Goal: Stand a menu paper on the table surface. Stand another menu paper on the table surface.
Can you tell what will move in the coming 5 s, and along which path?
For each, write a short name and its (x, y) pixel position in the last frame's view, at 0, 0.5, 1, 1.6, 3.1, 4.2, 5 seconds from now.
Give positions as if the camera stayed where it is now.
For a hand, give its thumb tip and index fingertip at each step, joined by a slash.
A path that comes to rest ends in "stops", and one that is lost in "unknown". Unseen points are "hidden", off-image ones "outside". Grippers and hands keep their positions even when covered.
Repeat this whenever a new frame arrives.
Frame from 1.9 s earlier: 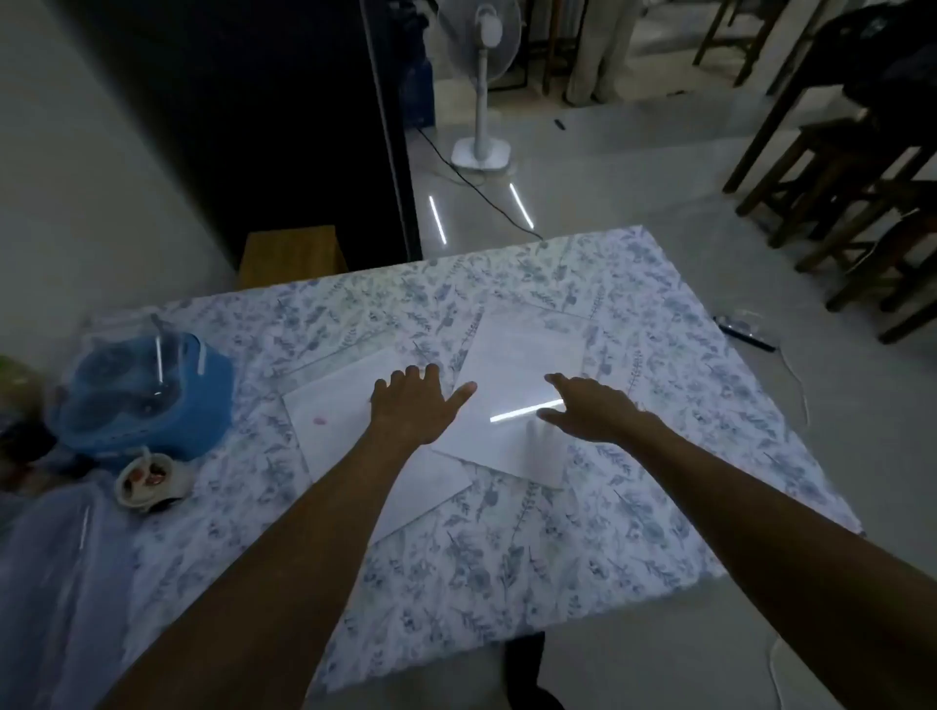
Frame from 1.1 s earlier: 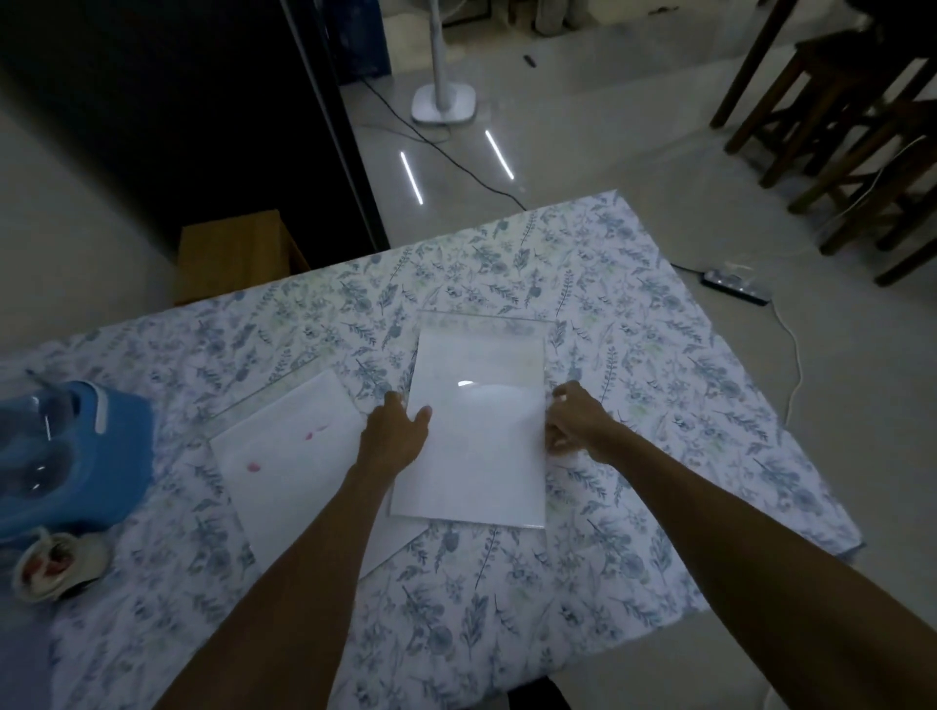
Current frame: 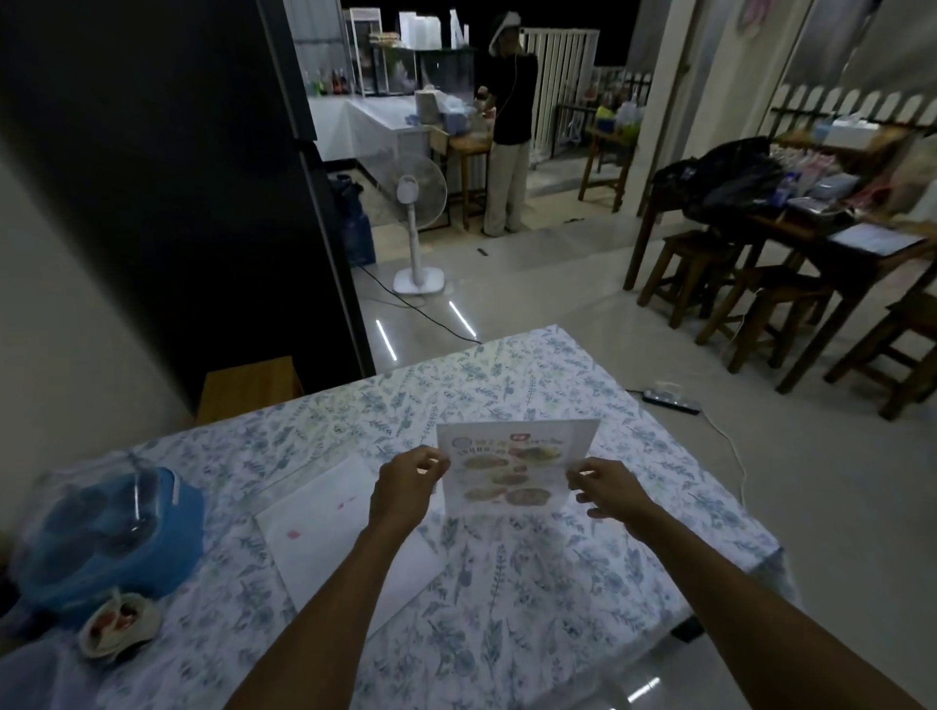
Thai food menu in clear stand: (512, 467) (492, 419) (476, 371) stops
Chinese food menu in clear stand: (334, 534) (334, 534) (334, 534) (334, 534) (342, 525) (311, 455) (297, 454)
left hand: (448, 458)/(445, 462) (457, 467)/(446, 441) (449, 415)/(431, 403) (435, 445)/(398, 438) (254, 589)/(250, 584) (231, 451)/(225, 454) (333, 439)/(311, 428)
right hand: (568, 470)/(567, 473) (543, 436)/(539, 428) (522, 393)/(517, 387) (479, 417)/(503, 419) (414, 499)/(410, 490) (353, 409)/(362, 408) (460, 416)/(464, 414)

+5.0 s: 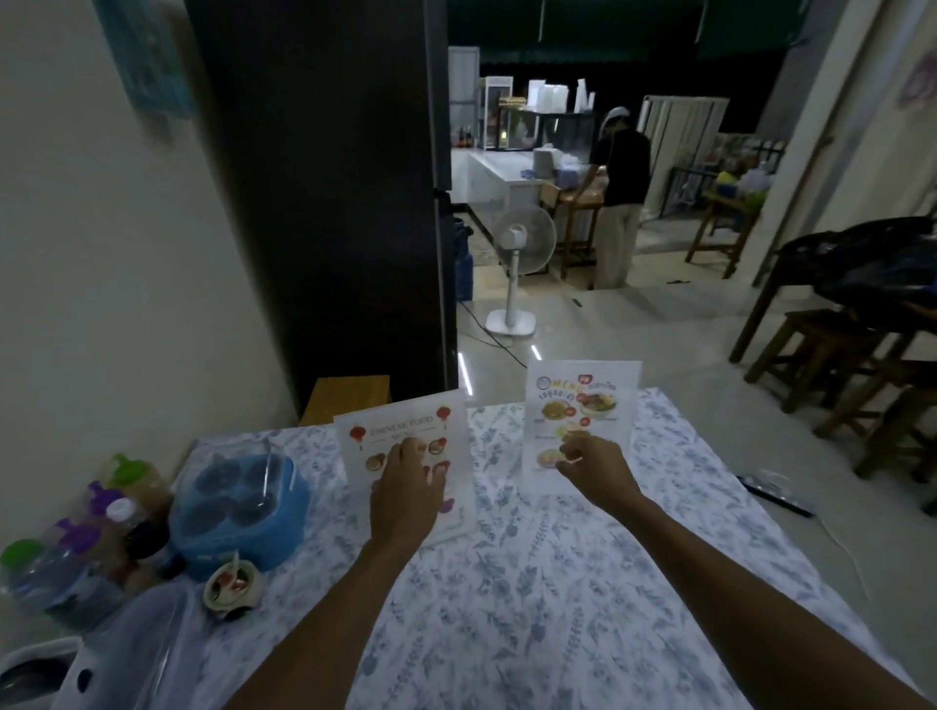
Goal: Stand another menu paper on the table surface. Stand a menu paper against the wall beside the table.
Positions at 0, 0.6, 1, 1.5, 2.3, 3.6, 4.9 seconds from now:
Thai food menu in clear stand: (577, 419) (577, 419) (570, 431) (626, 377) (629, 351) (627, 359) (627, 359)
left hand: (446, 462)/(427, 448) (551, 462)/(522, 434) (540, 460)/(519, 454) (600, 403)/(587, 405) (608, 383)/(597, 382) (592, 415)/(567, 407) (382, 545)/(356, 542)
right hand: (563, 464)/(567, 463) (640, 476)/(650, 467) (618, 464)/(620, 460) (668, 405)/(665, 404) (664, 381)/(672, 384) (639, 410)/(647, 403) (485, 512)/(499, 509)

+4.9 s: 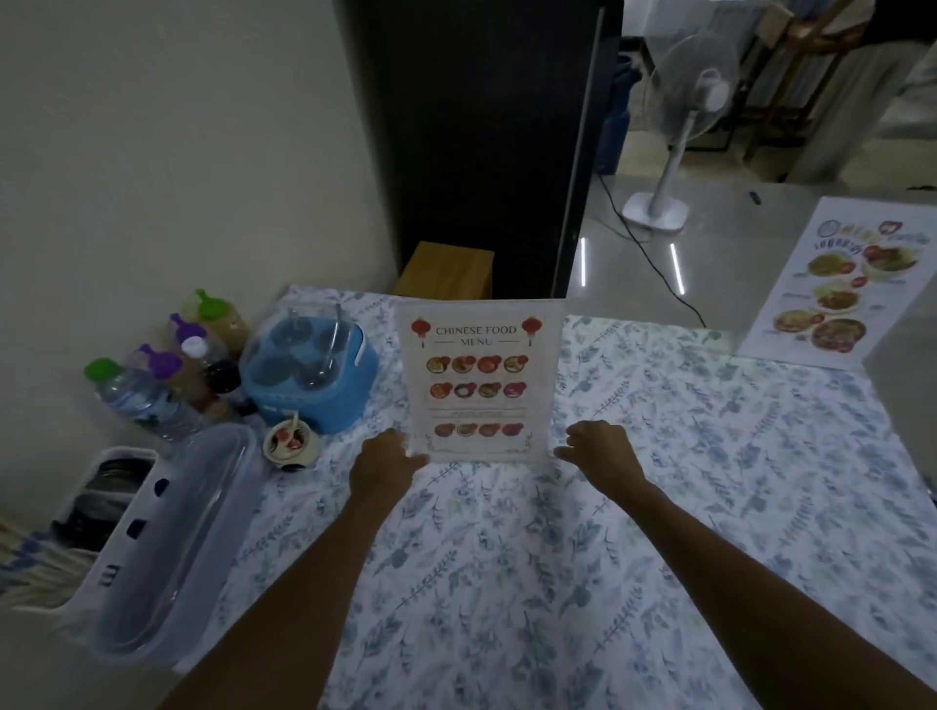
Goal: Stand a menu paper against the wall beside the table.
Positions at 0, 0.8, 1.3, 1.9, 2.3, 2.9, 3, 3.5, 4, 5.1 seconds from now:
Chinese food menu in clear stand: (479, 382) (487, 296) (421, 211) (333, 232) (301, 227) (297, 222) (297, 219) (289, 225) (290, 232) (277, 222)
left hand: (429, 453)/(405, 440) (448, 351)/(434, 350) (363, 258)/(349, 256) (298, 270)/(288, 269) (284, 266)/(277, 272) (298, 265)/(287, 268) (299, 264)/(285, 267) (296, 262)/(280, 270) (300, 269)/(285, 277) (312, 252)/(295, 260)
right hand: (555, 452)/(573, 456) (547, 354)/(546, 347) (453, 279)/(456, 273) (371, 283)/(378, 276) (344, 280)/(349, 273) (342, 282)/(349, 277) (342, 283)/(348, 278) (346, 280)/(342, 275) (348, 292)/(344, 286) (367, 276)/(371, 282)

